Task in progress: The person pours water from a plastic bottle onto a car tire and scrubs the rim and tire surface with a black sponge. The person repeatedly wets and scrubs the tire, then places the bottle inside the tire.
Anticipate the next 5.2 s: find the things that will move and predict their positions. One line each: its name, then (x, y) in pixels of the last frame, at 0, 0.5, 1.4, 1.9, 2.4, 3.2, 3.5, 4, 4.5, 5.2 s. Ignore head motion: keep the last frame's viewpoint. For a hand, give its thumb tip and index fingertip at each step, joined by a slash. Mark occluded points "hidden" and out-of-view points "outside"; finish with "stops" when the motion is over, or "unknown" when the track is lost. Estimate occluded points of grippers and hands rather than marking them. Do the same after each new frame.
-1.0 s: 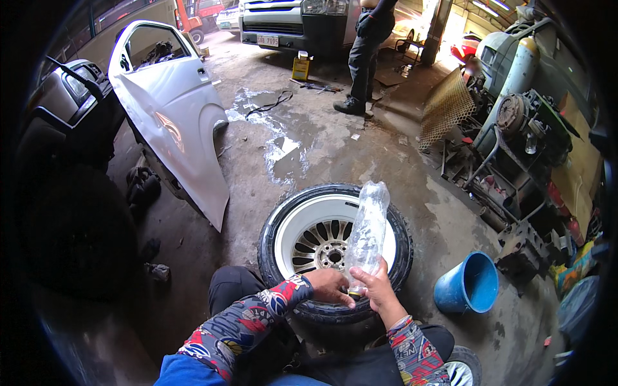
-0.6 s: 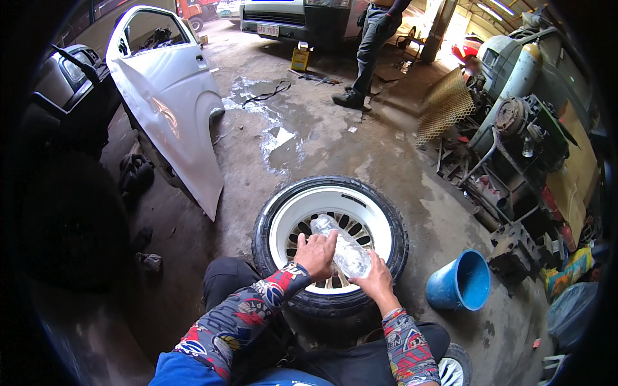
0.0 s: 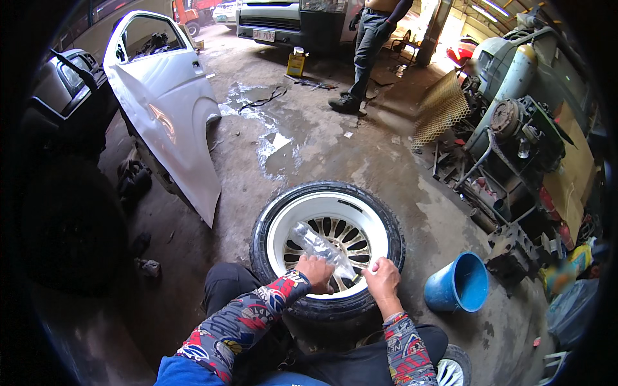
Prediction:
clear plastic bottle: (323, 251) (331, 241) stops
black sponge: hidden hidden hidden hidden (205, 298) (205, 298) (207, 299) (198, 282) (285, 212) (336, 264)
left hand: (330, 291)/(330, 269) (326, 297)/(324, 279) (330, 293)/(327, 276) (331, 297)/(329, 279) (233, 227)/(234, 214) (224, 304)/(220, 302) (232, 306)/(226, 298) (187, 273)/(187, 274) (269, 198)/(269, 195) (325, 261)/(323, 253)
right hand: (365, 272)/(374, 266) (364, 272)/(375, 257) (412, 295)/(419, 285) (395, 294)/(404, 280) (409, 292)/(413, 279) (410, 289)/(413, 280) (420, 302)/(424, 294) (399, 285)/(407, 271) (407, 294)/(417, 277) (407, 298)/(416, 282)

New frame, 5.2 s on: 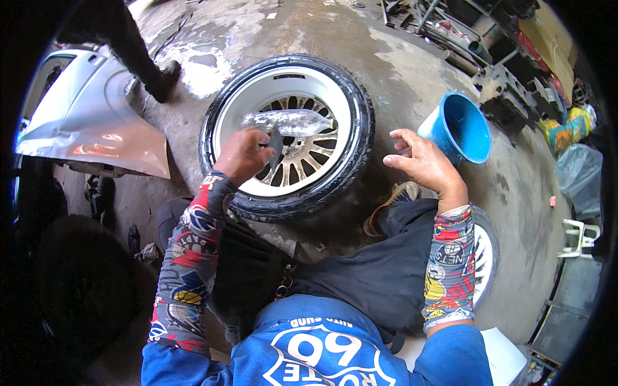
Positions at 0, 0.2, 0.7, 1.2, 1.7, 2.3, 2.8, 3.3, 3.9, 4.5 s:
black sponge: (275, 148) (277, 164) hidden hidden hidden hidden hidden (303, 129) (313, 159) (313, 159)
left hand: (269, 149)/(265, 142) (276, 172)/(269, 165) (280, 174)/(268, 166) (288, 176)/(277, 165) (293, 186)/(280, 177) (296, 183)/(281, 175) (293, 152)/(295, 146) (293, 129)/(300, 115) (294, 135)/(284, 107) (300, 150)/(299, 131)
right hand: (389, 160)/(395, 136) (368, 156)/(374, 132) (350, 157)/(355, 131) (343, 161)/(346, 133) (345, 161)/(348, 133) (342, 162)/(345, 134) (341, 159)/(343, 131) (350, 157)/(353, 129) (355, 151)/(361, 123) (328, 194)/(328, 164)

